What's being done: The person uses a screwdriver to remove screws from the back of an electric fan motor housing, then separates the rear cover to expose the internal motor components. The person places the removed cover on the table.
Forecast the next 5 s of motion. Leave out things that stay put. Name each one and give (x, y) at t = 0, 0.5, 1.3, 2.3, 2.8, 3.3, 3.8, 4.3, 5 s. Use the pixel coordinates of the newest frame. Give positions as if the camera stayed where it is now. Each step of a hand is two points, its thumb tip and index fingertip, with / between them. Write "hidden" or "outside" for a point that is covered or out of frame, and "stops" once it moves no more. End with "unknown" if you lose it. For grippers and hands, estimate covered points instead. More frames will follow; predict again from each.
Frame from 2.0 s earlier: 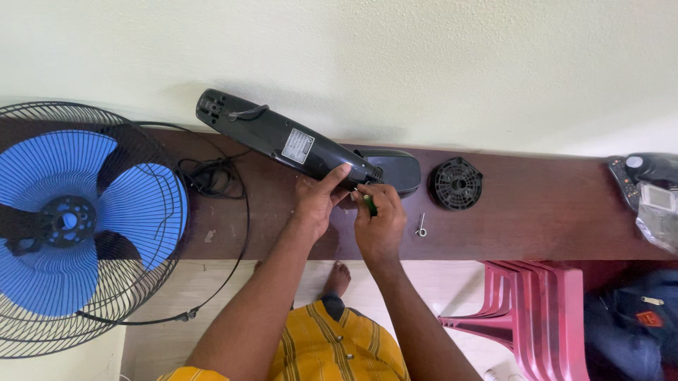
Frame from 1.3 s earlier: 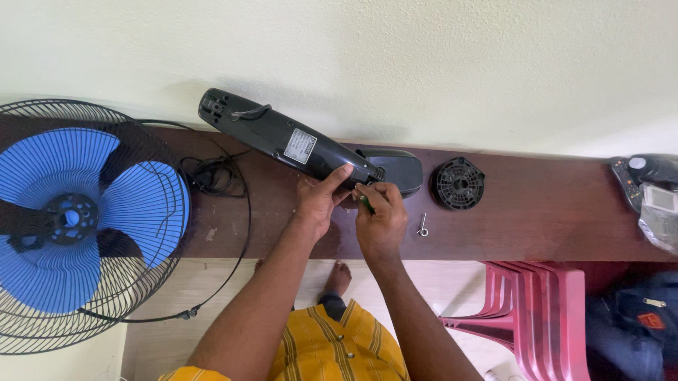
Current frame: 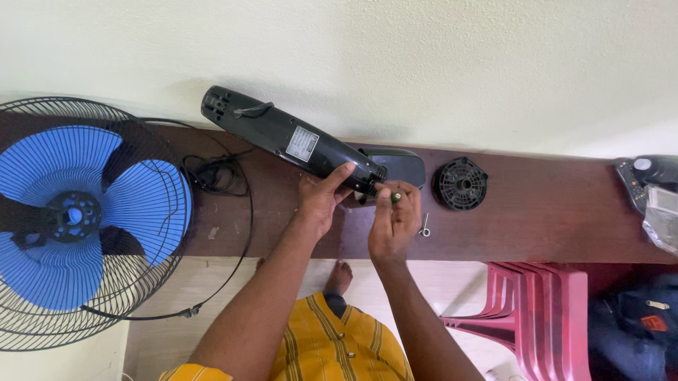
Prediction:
green and yellow screwdriver: (391, 195) (384, 191) (378, 191) (389, 183) (389, 172) (386, 170) (379, 191) (378, 193) (376, 196)
right hand: (385, 191)/(377, 189) (378, 186)/(381, 182) (369, 187)/(374, 181) (385, 183)/(393, 178) (385, 168)/(392, 166) (384, 164)/(389, 164) (374, 188)/(382, 184) (372, 189)/(380, 184) (369, 193)/(376, 190)

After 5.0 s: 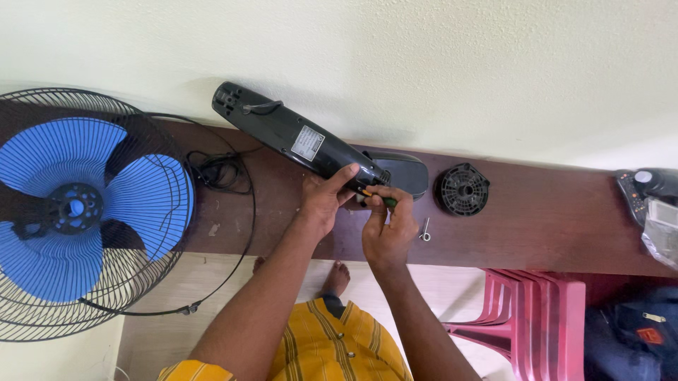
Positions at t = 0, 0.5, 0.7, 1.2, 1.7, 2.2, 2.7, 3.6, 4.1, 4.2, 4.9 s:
green and yellow screwdriver: (381, 198) (346, 215) (353, 213) (381, 202) (378, 202) (375, 202) (377, 201) (387, 176) (392, 176) (395, 177) (385, 177)
right hand: (375, 194)/(382, 192) (346, 221)/(341, 208) (353, 214)/(348, 200) (377, 199)/(384, 194) (370, 200)/(378, 193) (371, 198)/(375, 192) (370, 197)/(377, 192) (383, 171)/(389, 168) (389, 171)/(395, 169) (393, 171)/(399, 170) (382, 173)/(384, 169)

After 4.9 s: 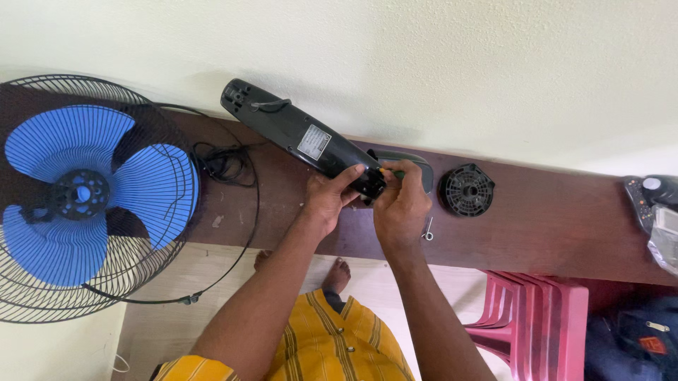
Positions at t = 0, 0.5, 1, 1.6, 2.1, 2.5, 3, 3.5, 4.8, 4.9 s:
black fan body with motor housing: (328, 151) (328, 154) (324, 152) (322, 165) (323, 166) (319, 166) (319, 173) (330, 181) (329, 174) (328, 171)
green and yellow screwdriver: (393, 174) (390, 160) (425, 193) (390, 191) (388, 186) (388, 191) (395, 186) (391, 201) (390, 188) (390, 186)
left hand: (360, 171)/(351, 165) (360, 173)/(354, 166) (355, 168)/(346, 163) (341, 167)/(345, 176) (311, 177)/(288, 170) (368, 194)/(367, 154) (360, 190)/(366, 169) (352, 184)/(356, 170) (321, 134)/(333, 131) (319, 134)/(329, 128)
right hand: (390, 170)/(392, 166) (389, 162)/(391, 155) (441, 179)/(435, 176) (363, 196)/(383, 165) (364, 196)/(380, 161) (364, 192)/(382, 162) (379, 172)/(390, 167) (375, 204)/(385, 184) (376, 187)/(385, 173) (376, 185)/(386, 168)

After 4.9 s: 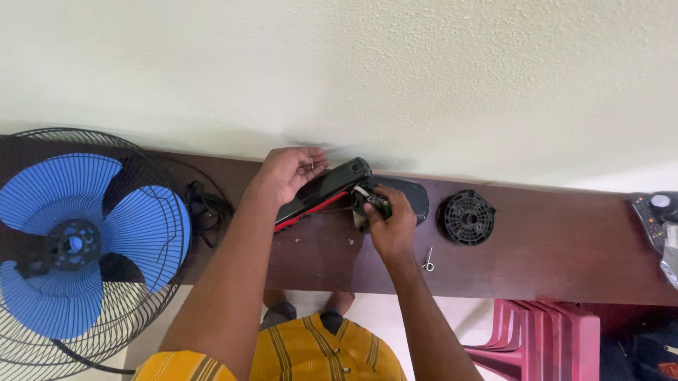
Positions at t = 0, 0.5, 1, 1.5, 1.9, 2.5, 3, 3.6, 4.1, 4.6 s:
black fan body with motor housing: (323, 192) (326, 188) (313, 197) (320, 197) (320, 197) (320, 197) (320, 197) (320, 197) (320, 197) (323, 206)
green and yellow screwdriver: (381, 205) (381, 207) (386, 208) (388, 215) (418, 219) (460, 246) (454, 242) (464, 232) (431, 194) (394, 200)
small metal screw: (312, 166) (329, 183) (347, 202) hidden hidden hidden hidden hidden hidden hidden
left hand: (310, 158)/(320, 151) (309, 169)/(312, 168) (335, 176)/(355, 182) (347, 179)/(378, 187) (387, 186)/(406, 191) (440, 227)/(446, 227) (433, 232)/(439, 237) (439, 228)/(444, 227) (413, 160)/(417, 159) (385, 177)/(359, 188)
right hand: (368, 205)/(377, 188) (363, 201)/(375, 191) (374, 200)/(384, 190) (368, 209)/(382, 203) (410, 209)/(412, 208) (447, 240)/(449, 238) (443, 241)/(443, 240) (448, 227)/(447, 225) (416, 186)/(414, 184) (372, 204)/(387, 185)

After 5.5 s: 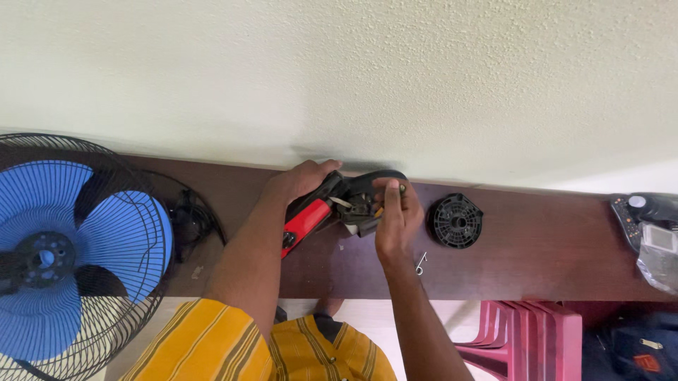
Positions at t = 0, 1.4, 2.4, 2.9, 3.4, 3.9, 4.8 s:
black fan body with motor housing: (316, 208) (321, 215) (319, 206) (319, 206) (319, 206) (319, 206) (333, 208)
green and yellow screwdriver: (386, 206) (364, 215) (368, 225) (432, 238) (461, 251) (457, 244) (417, 214)
small metal screw: hidden hidden hidden (399, 220) hidden hidden (423, 246)
left hand: (339, 164)/(326, 187) (319, 174)/(325, 174) (337, 209)/(336, 207) (399, 214)/(396, 219) (404, 242)/(407, 241) (406, 244)/(408, 243) (263, 239)/(306, 234)
right hand: (394, 183)/(378, 186) (367, 211)/(347, 230) (335, 215)/(350, 229) (406, 222)/(414, 240) (428, 244)/(441, 251) (427, 243)/(435, 244) (404, 203)/(402, 222)

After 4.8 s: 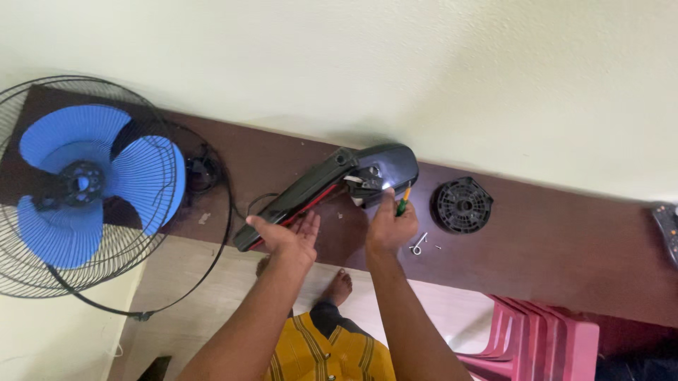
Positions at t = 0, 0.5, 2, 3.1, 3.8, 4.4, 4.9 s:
black fan body with motor housing: (314, 190) (267, 187) (261, 165) (261, 162) (263, 165) (264, 165) (269, 166)
green and yellow screwdriver: (404, 201) (302, 176) (264, 170) (234, 188) (236, 191) stops
left hand: (247, 219)/(294, 217) (245, 186)/(264, 188) (229, 164)/(234, 154) (235, 158)/(229, 150) (238, 163)/(233, 151) (238, 164)/(231, 152) (242, 165)/(238, 156)
right hand: (390, 189)/(387, 208) (279, 168)/(300, 193) (260, 173)/(266, 158) (231, 187)/(234, 182) (224, 192)/(237, 186) stops

